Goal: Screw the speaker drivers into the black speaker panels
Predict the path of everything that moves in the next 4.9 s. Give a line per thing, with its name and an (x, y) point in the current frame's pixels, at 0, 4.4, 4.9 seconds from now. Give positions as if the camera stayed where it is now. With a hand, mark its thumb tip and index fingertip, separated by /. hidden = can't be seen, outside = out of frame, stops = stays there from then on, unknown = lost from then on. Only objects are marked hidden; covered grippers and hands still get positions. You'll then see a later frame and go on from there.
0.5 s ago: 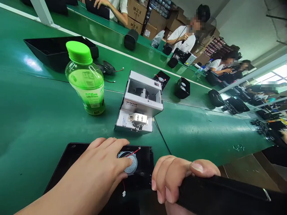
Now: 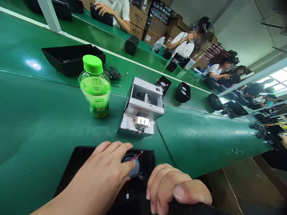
black electric screwdriver: (191, 209) (171, 151) (178, 156)
black speaker panel with two drivers: (110, 178) hidden (110, 172)
right hand: (163, 214)/(155, 181) (165, 145)/(150, 132) (159, 165)/(131, 141)

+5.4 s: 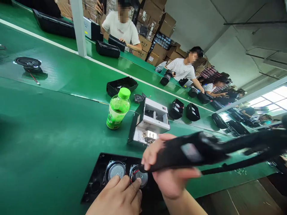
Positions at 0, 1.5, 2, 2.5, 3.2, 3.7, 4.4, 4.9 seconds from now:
black electric screwdriver: (182, 153) (191, 206) (190, 205) (189, 203) (157, 195) (149, 209) outside (228, 201)
right hand: (211, 185)/(165, 142) (189, 191)/(179, 214) unknown

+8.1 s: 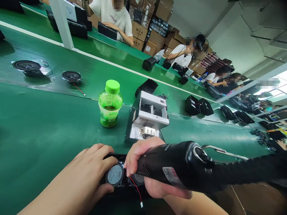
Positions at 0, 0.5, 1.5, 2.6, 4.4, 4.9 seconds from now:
black electric screwdriver: (166, 164) (241, 151) hidden outside (185, 159) (154, 151)
black speaker panel with two drivers: (122, 178) (123, 174) (123, 179) (121, 183) (128, 181) (123, 181)
left hand: (104, 184)/(117, 170) (102, 179)/(113, 167) (106, 186)/(118, 171) (105, 185)/(118, 173) (120, 202)/(113, 150) (119, 207)/(114, 149)

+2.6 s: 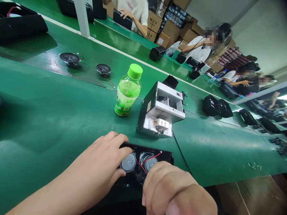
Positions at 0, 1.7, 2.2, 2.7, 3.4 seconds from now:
black electric screwdriver: (182, 210) (230, 145) (190, 135) (192, 132) (189, 131)
black speaker panel with two drivers: (135, 167) (145, 169) (145, 170) stops
left hand: (117, 168)/(129, 160) (130, 185)/(127, 136) (130, 189)/(128, 136) (133, 195)/(129, 135) (131, 196)/(129, 137)

